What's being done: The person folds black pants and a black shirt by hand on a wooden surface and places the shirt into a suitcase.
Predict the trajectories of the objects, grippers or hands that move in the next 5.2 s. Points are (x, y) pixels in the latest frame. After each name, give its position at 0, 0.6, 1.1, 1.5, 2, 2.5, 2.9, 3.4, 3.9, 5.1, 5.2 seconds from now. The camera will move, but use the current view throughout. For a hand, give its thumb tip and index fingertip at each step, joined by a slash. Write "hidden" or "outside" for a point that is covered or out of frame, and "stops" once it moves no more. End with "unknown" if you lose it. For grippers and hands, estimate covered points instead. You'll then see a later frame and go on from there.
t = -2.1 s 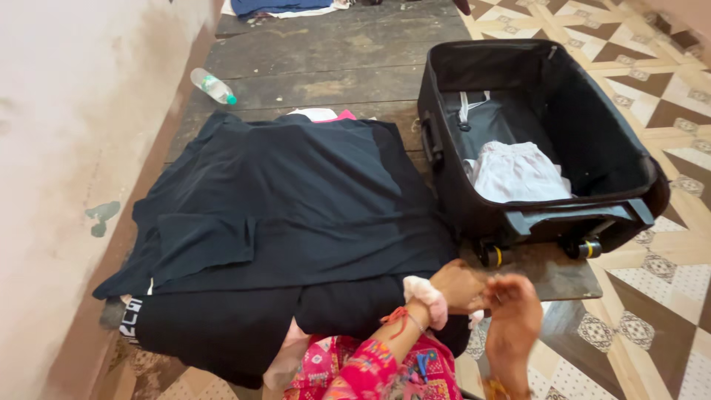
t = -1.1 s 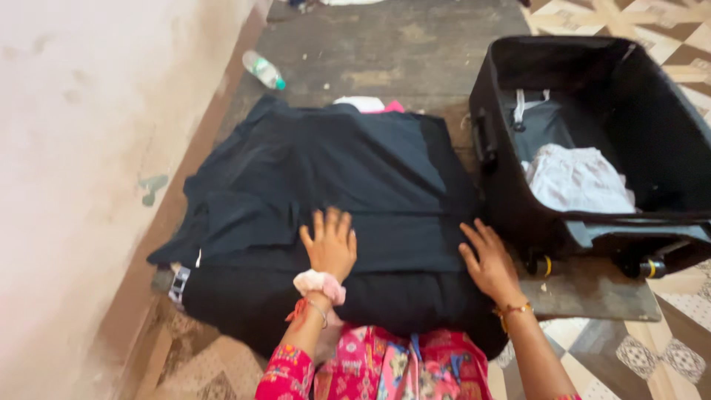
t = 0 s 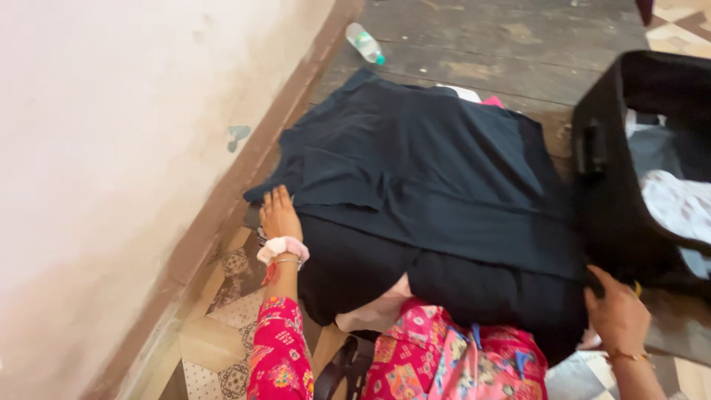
black T-shirt: (417, 178) (411, 174) (418, 181) (420, 194) (414, 195) (405, 188) (405, 189) (406, 197) (414, 208) (410, 207) (406, 206)
left hand: (285, 201)/(278, 186) (297, 204)/(311, 189) (272, 211)/(300, 199) (265, 230)/(294, 212) (281, 176)/(282, 166) (325, 121)/(323, 115) (310, 136)/(308, 132) (276, 140)/(261, 118) (335, 160)/(339, 134) (277, 157)/(278, 146) (280, 151)/(283, 143)
right hand: (587, 288)/(592, 272) (587, 281)/(576, 250) (619, 305)/(595, 272) (623, 324)/(602, 296) (577, 240)/(565, 218) (520, 131)/(513, 115) (512, 148)/(518, 141) (536, 168)/(543, 159) (537, 182)/(536, 163) (480, 190)/(481, 180) (471, 197)/(479, 185)

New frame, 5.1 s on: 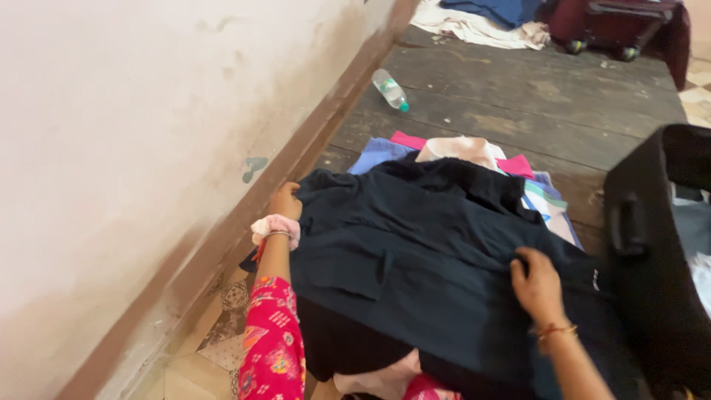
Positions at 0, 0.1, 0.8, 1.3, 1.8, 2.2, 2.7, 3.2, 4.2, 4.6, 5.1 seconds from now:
black T-shirt: (433, 267) (428, 265) (427, 252) (424, 252) (428, 261) (426, 262) (433, 264) (427, 265) (433, 287) (440, 287) (440, 286)
left hand: (296, 194)/(298, 183) (300, 188)/(303, 179) (292, 157)/(278, 146) (314, 199)/(313, 192) (329, 227)/(324, 214) (279, 194)/(280, 190) (296, 192)/(294, 194) (281, 175)/(279, 168) (387, 247)/(391, 232) (390, 243)/(389, 227) (379, 234)/(384, 227)
right hand: (514, 262)/(516, 250) (503, 267)/(512, 255) (508, 264)/(517, 255) (504, 261)/(513, 253) (507, 264)/(516, 258) (506, 262)/(515, 257) (503, 258)/(512, 254) (499, 262)/(509, 251) (593, 309)/(593, 279) (598, 306)/(599, 298) (646, 338)/(642, 319)

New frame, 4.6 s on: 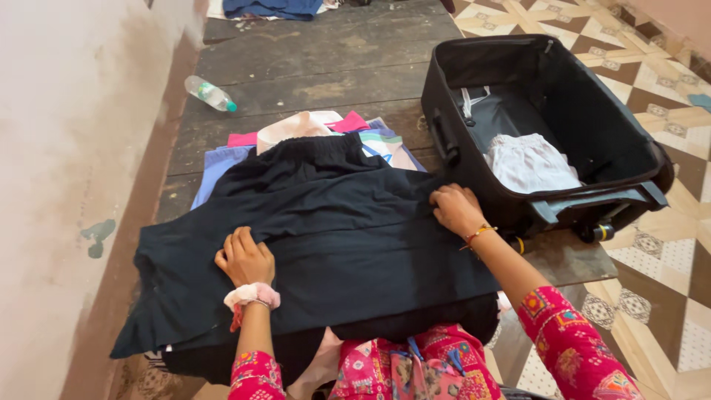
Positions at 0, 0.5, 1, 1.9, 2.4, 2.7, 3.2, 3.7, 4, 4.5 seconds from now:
left hand: (258, 241)/(249, 228) (247, 238)/(248, 229) (244, 256)/(246, 243) stops
right hand: (435, 210)/(434, 203) (469, 218)/(461, 205) (479, 231)/(473, 228) (453, 157)/(455, 151) (461, 172)/(448, 164) (459, 171)/(461, 165) (434, 161)/(422, 156) (450, 178)/(453, 178) (451, 184)/(460, 172) (469, 206)/(462, 197)

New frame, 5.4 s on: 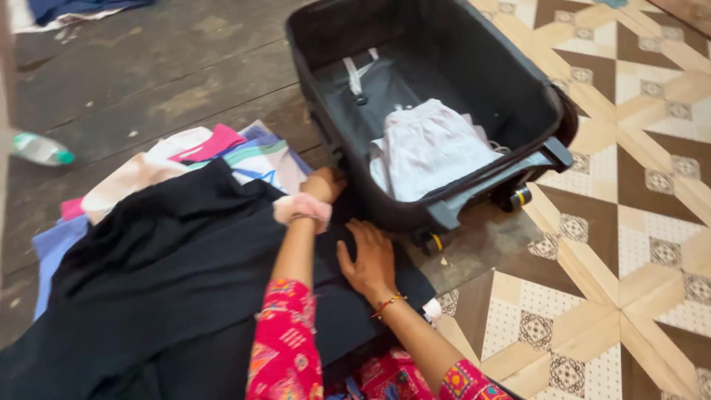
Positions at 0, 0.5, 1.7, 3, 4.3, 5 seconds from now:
black T-shirt: (200, 322) (208, 310) (187, 341) (174, 378) (205, 352) (219, 319)
left hand: (339, 182)/(335, 175) (326, 189)/(326, 181) (303, 193)/(307, 188) (238, 273)/(232, 258) outside/(129, 384) (185, 314)/(149, 300)
right hand: (341, 245)/(350, 226) (340, 246)/(346, 228) (321, 192)/(319, 193) (315, 230)/(326, 204) (335, 278)/(328, 251) (292, 260)/(295, 223)

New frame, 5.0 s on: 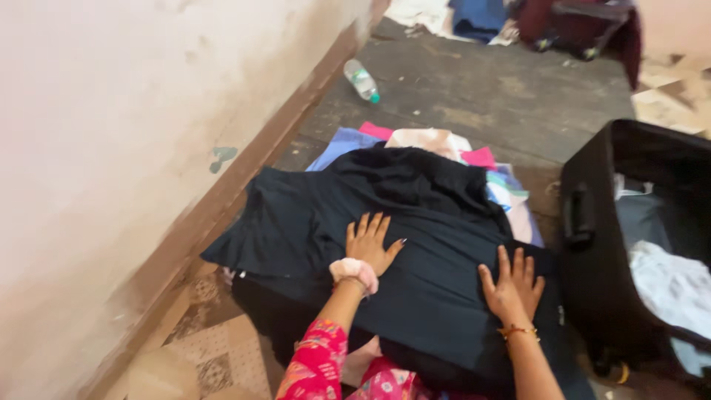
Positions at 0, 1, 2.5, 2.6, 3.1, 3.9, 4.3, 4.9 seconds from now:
black T-shirt: (405, 261) (391, 249) (394, 259) (393, 260) (388, 266) (389, 254) (388, 250) (391, 259)
left hand: (399, 239)/(383, 213) (255, 202)/(242, 203) (263, 251)/(264, 257) (261, 252)/(262, 252) (273, 257)/(270, 254) (265, 194)/(258, 194) (260, 171)/(255, 161) (264, 172)/(257, 158)
right hand: (481, 268)/(503, 245) (481, 264)/(505, 243) (434, 260)/(446, 238) (373, 272)/(376, 251) (278, 275)/(276, 255) (271, 255)/(270, 245) (267, 255)/(267, 247) (348, 263)/(345, 253)

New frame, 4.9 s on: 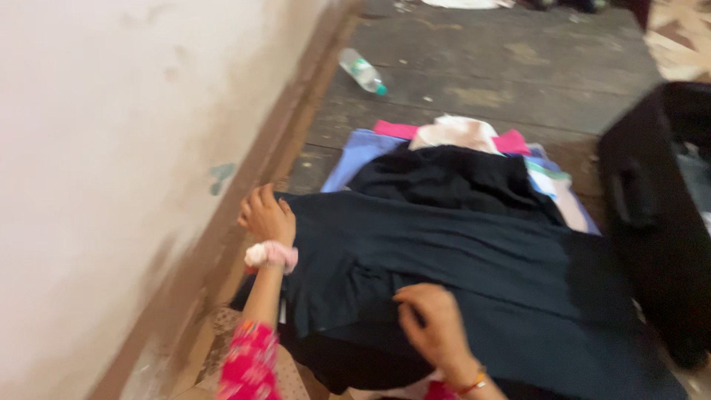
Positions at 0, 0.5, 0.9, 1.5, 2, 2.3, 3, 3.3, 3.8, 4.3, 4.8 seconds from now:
black T-shirt: (444, 289) (447, 305) (457, 313) (444, 306) (441, 290) (452, 292) (456, 285) (465, 303) (452, 296) (444, 297) (451, 297)
left hand: (278, 200)/(269, 185) (395, 282)/(396, 276) (393, 309)/(403, 287) (402, 260)/(388, 235) (370, 245)/(357, 222) (295, 256)/(284, 250) (290, 287)/(291, 293) (303, 287)/(301, 287) (300, 311)/(278, 276) (268, 308)/(260, 295) (242, 321)/(232, 294)
right hand: (402, 306)/(398, 296) (485, 300)/(487, 294) (498, 312)/(500, 299) (553, 281)/(587, 259) (562, 278)/(595, 258) (614, 342)/(627, 338) (479, 396)/(474, 379) (356, 354)/(350, 336) (313, 311)/(309, 288) (312, 296)/(314, 292) (345, 317)/(321, 302)

